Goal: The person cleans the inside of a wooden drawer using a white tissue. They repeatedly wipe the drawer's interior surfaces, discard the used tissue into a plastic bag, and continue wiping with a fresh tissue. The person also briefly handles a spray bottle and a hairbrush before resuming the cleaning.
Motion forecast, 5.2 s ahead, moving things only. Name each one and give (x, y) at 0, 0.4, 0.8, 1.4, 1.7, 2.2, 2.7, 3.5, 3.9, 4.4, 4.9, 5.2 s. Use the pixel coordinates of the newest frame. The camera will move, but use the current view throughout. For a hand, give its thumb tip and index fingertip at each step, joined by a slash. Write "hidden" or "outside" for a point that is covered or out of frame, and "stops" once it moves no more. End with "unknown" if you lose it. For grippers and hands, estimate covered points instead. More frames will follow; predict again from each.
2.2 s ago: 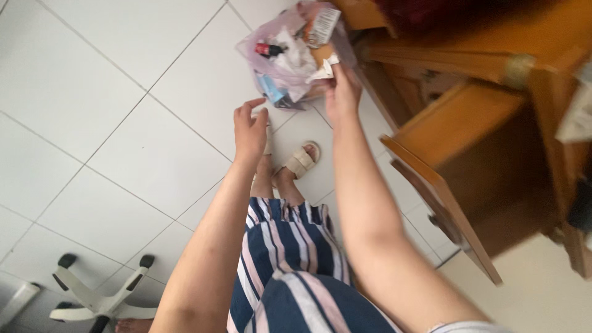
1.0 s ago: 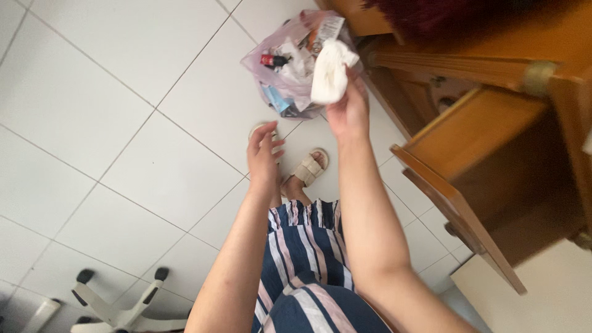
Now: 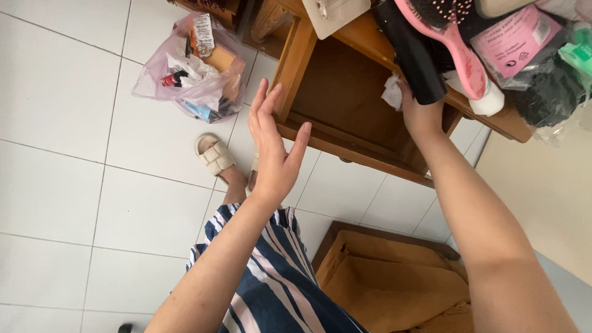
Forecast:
white tissue: (393, 92) (375, 104) (358, 111) (358, 111) (377, 105) (404, 128) (196, 106) (229, 90) (203, 77) (344, 185) (429, 106) (419, 104)
left hand: (308, 124)/(280, 85) (311, 127)/(290, 90) (313, 128)/(291, 91) (313, 131)/(290, 93) (314, 132)/(290, 94) (311, 134)/(280, 91) (179, 152)/(178, 145) (244, 227)/(255, 235) (229, 209)/(225, 202) (248, 154)/(251, 143) (255, 167)/(259, 158) (248, 172)/(253, 163)
right hand: (398, 81)/(404, 78) (378, 100)/(383, 94) (362, 106)/(362, 99) (363, 123)/(361, 115) (377, 111)/(377, 101) (404, 110)/(398, 108) (198, 99)/(196, 95) (230, 87)/(229, 84) (210, 72)/(219, 71) (359, 181)/(343, 160) (440, 99)/(449, 92) (425, 96)/(430, 93)

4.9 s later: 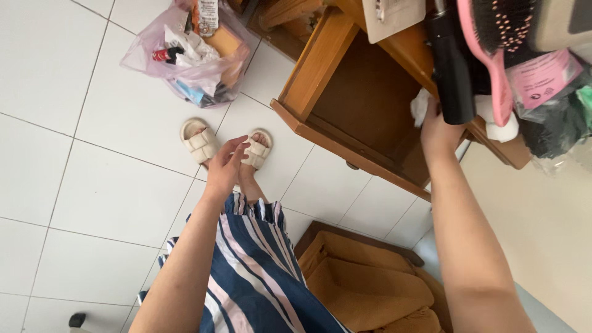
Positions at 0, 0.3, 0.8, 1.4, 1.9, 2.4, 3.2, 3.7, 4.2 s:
white tissue: (420, 106) (411, 103) (396, 107) (376, 126) (381, 148) (214, 56) (224, 77) (220, 88) (382, 115)
left hand: (242, 147)/(247, 138) (235, 152)/(240, 143) (242, 133)/(249, 126) (231, 143)/(235, 136) (207, 148)/(211, 140) (191, 162)/(195, 156) (185, 167)/(190, 163) (191, 130)/(198, 124) (224, 134)/(231, 129)
right hand: (432, 100)/(440, 95) (418, 96)/(422, 93) (397, 108)/(399, 100) (378, 121)/(382, 117) (375, 115)/(373, 116) (217, 48)/(220, 45) (223, 69)/(225, 67) (242, 85)/(237, 78) (393, 121)/(390, 112)

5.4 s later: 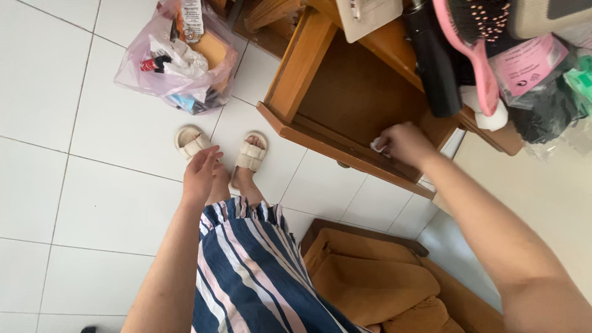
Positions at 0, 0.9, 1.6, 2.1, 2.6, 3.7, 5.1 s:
white tissue: (378, 144) (369, 143) (399, 156) (353, 131) (333, 110) (182, 65) (279, 160)
left hand: (211, 153)/(217, 148) (225, 138)/(233, 130) (287, 121)/(292, 103) (292, 124)/(291, 106) (293, 116)/(296, 104) (117, 180)/(130, 160) (290, 155)/(294, 131)
right hand: (383, 151)/(379, 147) (360, 139)/(367, 138) (396, 156)/(394, 151) (349, 129)/(349, 125) (336, 106)/(331, 94) (194, 65)/(195, 67) (325, 150)/(334, 140)

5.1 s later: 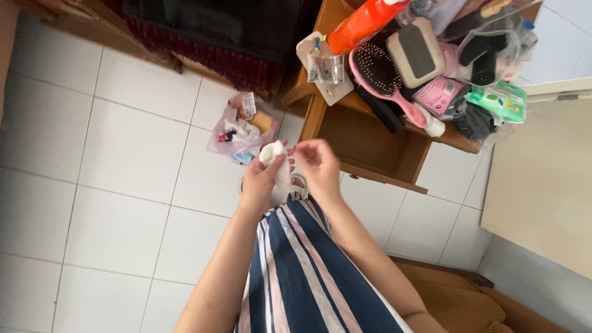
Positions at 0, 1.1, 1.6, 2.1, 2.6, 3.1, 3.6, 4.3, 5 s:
white tissue: (276, 162) (247, 184) (255, 183) (299, 176) (333, 191) (339, 197) (307, 198) (259, 192) (287, 154)
orange spray bottle: (364, 24) hidden (442, 186) (437, 183) (431, 171) (433, 166) (484, 191) outside outside
left hand: (281, 157)/(284, 144) (252, 182)/(255, 167) (261, 180)/(265, 169) (305, 177)/(311, 167) (338, 195)/(342, 184) (343, 202)/(347, 190) (308, 196)/(307, 179) (261, 193)/(256, 171) (290, 159)/(291, 130)

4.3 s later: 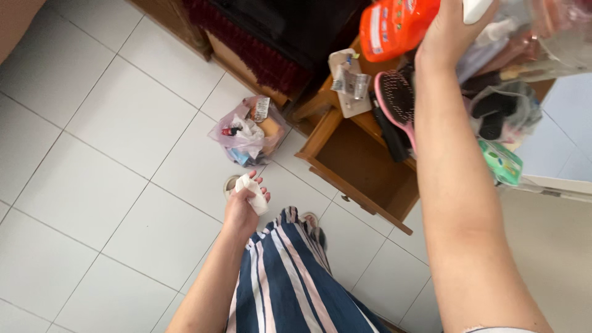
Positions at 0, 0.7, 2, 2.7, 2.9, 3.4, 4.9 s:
white tissue: (251, 192) (296, 164) hidden hidden hidden hidden (328, 168)
orange spray bottle: (407, 23) (378, 34) hidden hidden hidden hidden hidden
left hand: (253, 194)/(255, 172) (297, 170)/(307, 144) (305, 163)/(284, 132) (302, 163)/(281, 134) stops
right hand: outside (381, 88)/(407, 79) (375, 135)/(374, 127) (345, 108)/(344, 105) (337, 114)/(336, 110) (340, 125)/(340, 116) (332, 179)/(329, 174)

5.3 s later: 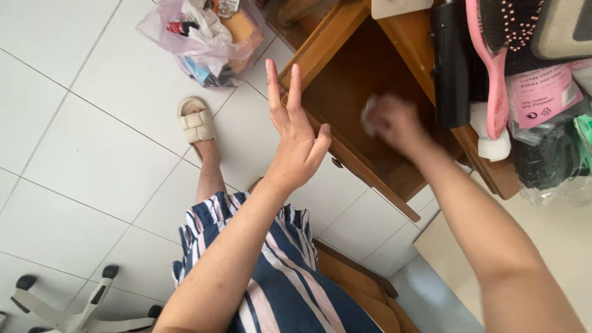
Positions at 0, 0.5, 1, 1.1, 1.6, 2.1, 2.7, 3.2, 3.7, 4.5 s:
white tissue: (370, 115) (341, 99) (393, 66) (356, 109) (404, 61) (381, 75) (395, 31) (400, 105) (410, 101) (379, 148)
left hand: (323, 126)/(291, 73) (328, 126)/(293, 74) (333, 125)/(286, 79) (336, 125)/(280, 80) (335, 126)/(274, 81) (340, 118)/(274, 64) (331, 121)/(274, 69) (336, 123)/(282, 76) (338, 125)/(288, 75) (340, 123)/(295, 70)
right hand: (375, 119)/(374, 116) (349, 111)/(347, 104) (399, 72)/(405, 61) (379, 114)/(379, 102) (426, 51)/(432, 39) (418, 50)/(421, 50) (435, 11)/outside (418, 76)/(419, 70) (417, 98)/(414, 95) (421, 111)/(419, 105)

